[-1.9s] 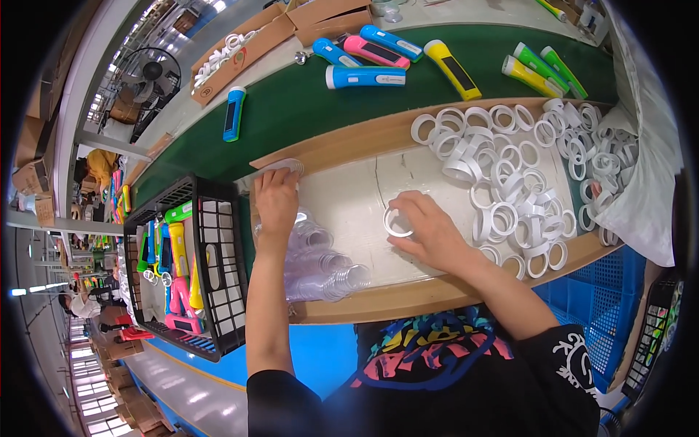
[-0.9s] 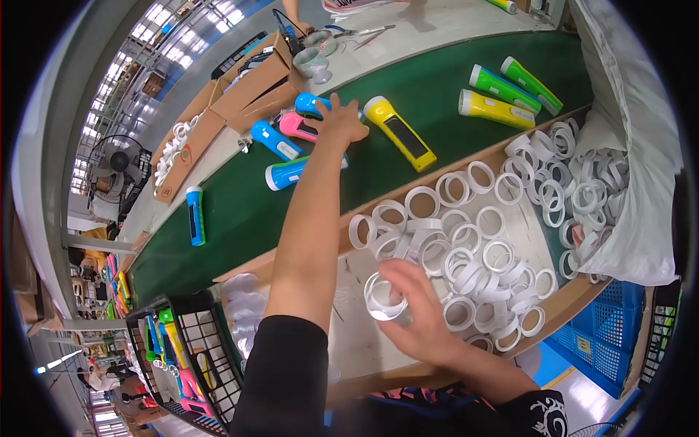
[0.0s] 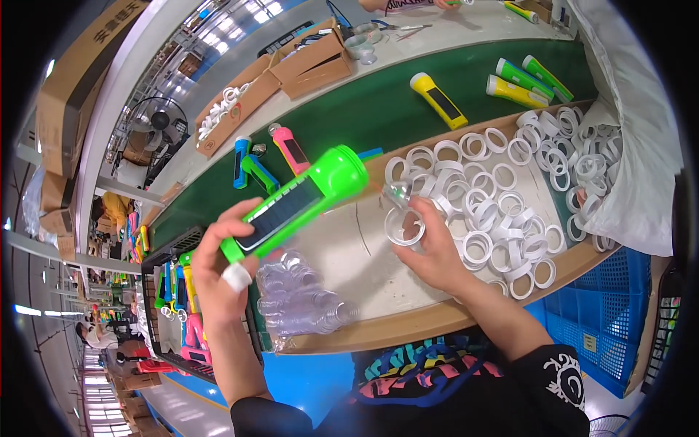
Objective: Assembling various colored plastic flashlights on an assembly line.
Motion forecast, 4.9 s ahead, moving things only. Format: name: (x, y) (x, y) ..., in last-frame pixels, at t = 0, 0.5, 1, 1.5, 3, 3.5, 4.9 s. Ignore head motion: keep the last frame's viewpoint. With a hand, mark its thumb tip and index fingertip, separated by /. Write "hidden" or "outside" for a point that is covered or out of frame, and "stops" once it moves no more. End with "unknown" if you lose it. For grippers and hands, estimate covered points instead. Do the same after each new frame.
blue and green flashlight: (295, 204) (332, 278) (311, 292) (359, 338) (392, 301) (401, 319) (412, 332)
white plastic ring: (404, 225) (400, 237) (390, 253) (420, 323) (434, 272) (452, 301) (414, 267)
clear plastic lens: (404, 225) (399, 236) (389, 251) hidden hidden hidden hidden
left hand: (253, 259)/(248, 226) (300, 331)/(302, 301) (279, 337)/(277, 299) (333, 363)/(337, 314) (371, 329)/(367, 296) (381, 339)/(377, 301) (384, 329)/(414, 313)
right hand: (396, 249)/(401, 201) (391, 259)/(393, 207) (387, 276)/(387, 238) (402, 342)/(380, 297) (429, 267)/(403, 259) (442, 294)/(414, 275) (425, 251)/(403, 240)

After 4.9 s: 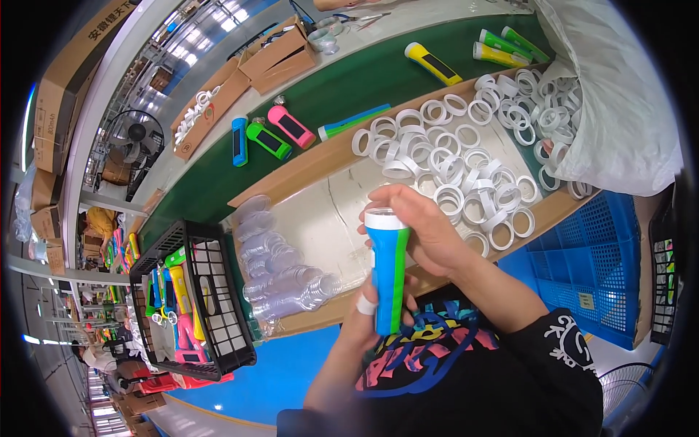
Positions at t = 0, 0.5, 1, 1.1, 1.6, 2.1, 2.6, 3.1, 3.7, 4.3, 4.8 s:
blue and green flashlight: (389, 273) (387, 281) (350, 242) (334, 233) (330, 113) stops
pink and yellow flashlight: (291, 126) (291, 126) (291, 126) (291, 126) (291, 126) (291, 126) (297, 110) (277, 80) (291, 199) (311, 253) (335, 235)
white plastic ring: (386, 219) (378, 227) (347, 191) (330, 182) (308, 131) stops
white plastic ring: hidden hidden hidden hidden hidden (351, 180) (359, 171) (365, 158) (355, 172) (386, 231) (374, 210)
white plastic ring: hidden hidden hidden hidden hidden (360, 185) (345, 231) stops
clear plastic lens: hidden hidden hidden hidden (260, 210) (309, 192) (359, 171) (365, 158) (355, 172) hidden hidden
left hand: (366, 288)/(395, 271) (408, 316)/(407, 280) (365, 278)/(385, 256) (340, 264)/(368, 249) (266, 209)/(264, 191) (298, 196)/(299, 191) (299, 117)/(287, 109) (298, 111)/(294, 99) (285, 256)/(278, 208) (310, 305)/(311, 259) (331, 278)/(335, 245)
right hand: (393, 200)/(373, 196) (401, 228)/(395, 219) (399, 178)/(376, 181) (375, 185)/(366, 183) (377, 157)/(376, 142) (359, 200)/(356, 175) (366, 195)/(360, 149) (367, 183)/(368, 137) (358, 197)/(357, 144) (375, 275)/(340, 207) (366, 185)/(347, 193)

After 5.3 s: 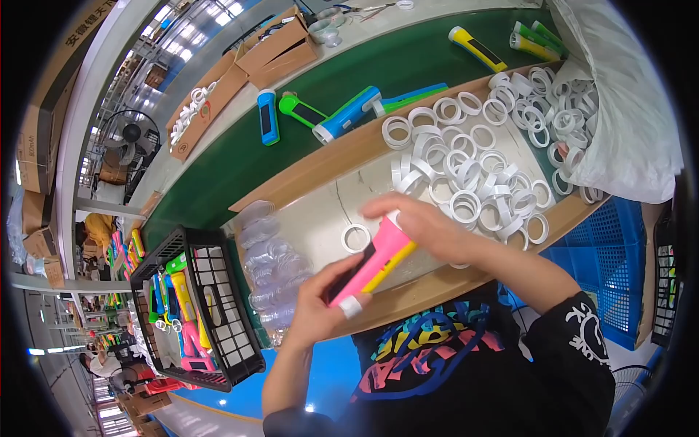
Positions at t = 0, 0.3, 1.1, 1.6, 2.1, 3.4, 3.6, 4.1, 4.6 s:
pink and yellow flashlight: (374, 262) (372, 240) (404, 273) (408, 261) (391, 261) (387, 275) (390, 262) (399, 267) (400, 265)
white plastic ring: (399, 222) (394, 199) (406, 233) (418, 227) (391, 210) (400, 220) (398, 215) (405, 226) (407, 224)
clear plastic lens: hidden hidden (406, 233) (419, 227) hidden hidden hidden (403, 222) hidden
left hand: (372, 292)/(366, 251) (373, 268)/(364, 232) (427, 316)/(412, 283) (423, 290)/(399, 260) (395, 288)/(394, 258) (359, 291)/(401, 270) (397, 293)/(386, 263) (421, 309)/(410, 280) (414, 307)/(408, 277)
right hand: (395, 197)/(373, 210) (387, 177)/(372, 189) (410, 234)/(392, 213) (405, 234)/(412, 215) (400, 212)/(382, 200) (417, 208)/(389, 208) (402, 208)/(391, 204) (411, 228)/(392, 206) (408, 231)/(404, 212)

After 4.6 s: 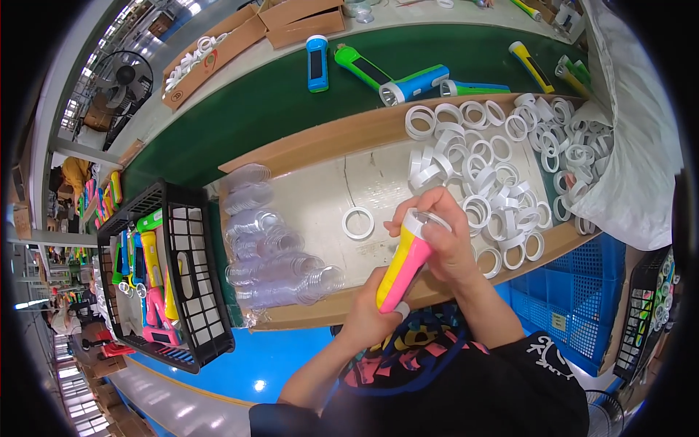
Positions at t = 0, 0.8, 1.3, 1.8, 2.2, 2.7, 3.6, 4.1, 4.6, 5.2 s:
pink and yellow flashlight: (405, 263) (405, 261) (407, 303) (367, 238) (326, 248) (281, 196) (225, 218) (243, 315) (264, 304) (231, 305)
white plastic ring: (426, 224) (424, 215) (420, 258) (389, 204) (354, 195) (319, 187) hidden hidden hidden hidden
white plastic ring: hidden hidden hidden hidden hidden hidden hidden (423, 201) (385, 237) (385, 268)
clear plastic lens: hidden hidden (421, 256) hidden hidden hidden (325, 176) stops
left hand: (408, 308)/(406, 276) (409, 305)/(400, 270) (413, 336)/(418, 313) (365, 272)/(351, 251) (310, 278)/(301, 244) (245, 230)/(243, 202) (235, 249)/(224, 231) (267, 348)/(251, 315) (292, 335)/(276, 309) (255, 324)/(253, 307)
right hand: (430, 232)/(422, 211) (444, 205)/(411, 195) (418, 270)/(399, 224) (382, 201)/(369, 181) (345, 210)/(343, 206) (300, 176)/(289, 177) (365, 200)/(351, 173) (442, 217)/(436, 205) (400, 254)/(402, 241) (305, 240)/(297, 225)

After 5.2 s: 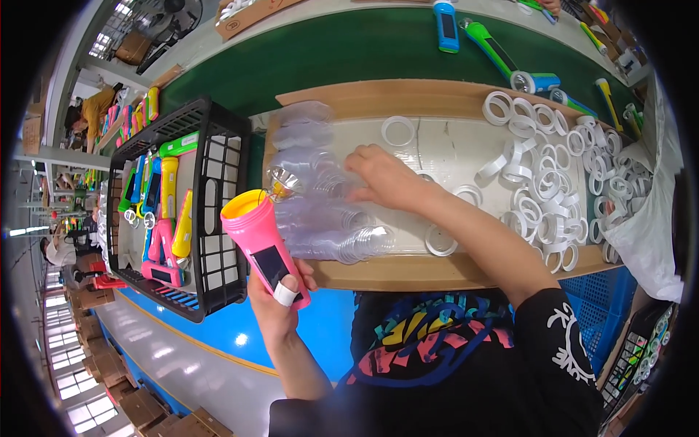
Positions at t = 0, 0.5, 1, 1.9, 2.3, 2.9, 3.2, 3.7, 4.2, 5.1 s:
pink and yellow flashlight: (265, 249) (278, 245) (334, 247) (435, 267) (428, 247) (448, 223) (442, 281) (458, 320) (434, 251) (437, 235)
white plastic ring: (441, 239) (441, 239) (437, 235) (474, 221) (492, 239) hidden hidden hidden (493, 243) (475, 185)
clear plastic lens: (347, 180) (438, 235) (436, 235) (473, 221) (490, 238) hidden hidden hidden hidden hidden
left hand: (295, 276)/(288, 256) (312, 269)/(302, 253) (365, 288)/(345, 264) (393, 291)/(414, 262) (386, 282)/(416, 241) (424, 261)/(441, 221) (432, 288)/(450, 240) (449, 336)/(472, 285) (416, 264)/(431, 222) (453, 246)/(465, 246)
right hand: (356, 194)/(353, 176) (442, 237)/(446, 225) (446, 252)/(435, 219) (469, 246)/(475, 200) (486, 269)/(492, 230) (510, 215)/(483, 207) (536, 227)/(499, 220) (527, 351)/(512, 314) (504, 203)/(473, 193) (521, 173)/(486, 165)

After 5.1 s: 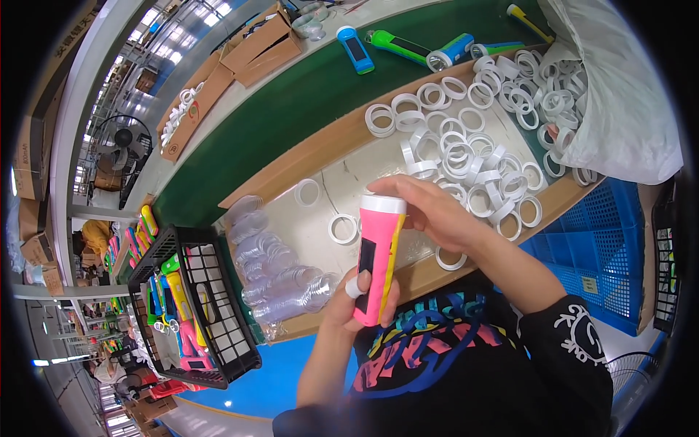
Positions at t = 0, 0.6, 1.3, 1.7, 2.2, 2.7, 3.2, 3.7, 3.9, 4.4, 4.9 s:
blue and green flashlight: (450, 52) (450, 52) (450, 52) (450, 52) (450, 52) (471, 50) (476, 46) stops
pink and yellow flashlight: (377, 260) (343, 177) (315, 68) stops
blue and green flashlight: (401, 48) (401, 48) (401, 48) (401, 48) (401, 48) (401, 48) (411, 31) (343, 171) (340, 186) (342, 198) (348, 195)
white plastic ring: (438, 61) (438, 61) (438, 61) (438, 61) (438, 61) (465, 63) (457, 62) (442, 59) stops
white plastic ring: (344, 228) (344, 228) (344, 228) (317, 223) (261, 242) (329, 239) stops
white plastic ring: (383, 204) (343, 114) hidden hidden hidden (289, 71) stops
white plastic ring: (372, 224) (372, 224) (372, 224) (372, 224) (283, 219) (359, 227) (359, 227) (359, 227) (359, 227) (359, 227) hidden
left hand: (362, 273)/(392, 263) (315, 176)/(339, 192) (358, 276)/(363, 255) (330, 246)/(336, 212) (301, 254)/(295, 234) (356, 284)/(360, 245) (363, 288)/(367, 250) (305, 255)/(301, 225) (286, 263)/(282, 234) (302, 232)/(292, 208) (371, 202)/(364, 194)
right hand: (398, 178)/(370, 188) (386, 140)/(380, 127) (472, 106)/(470, 101) (439, 158)/(431, 143) (479, 97)/(475, 88) (482, 46)/(473, 32) (427, 51)/(432, 35) (388, 200)/(372, 184) (364, 238)/(352, 213) (342, 214)/(327, 183) (347, 160)/(350, 143)

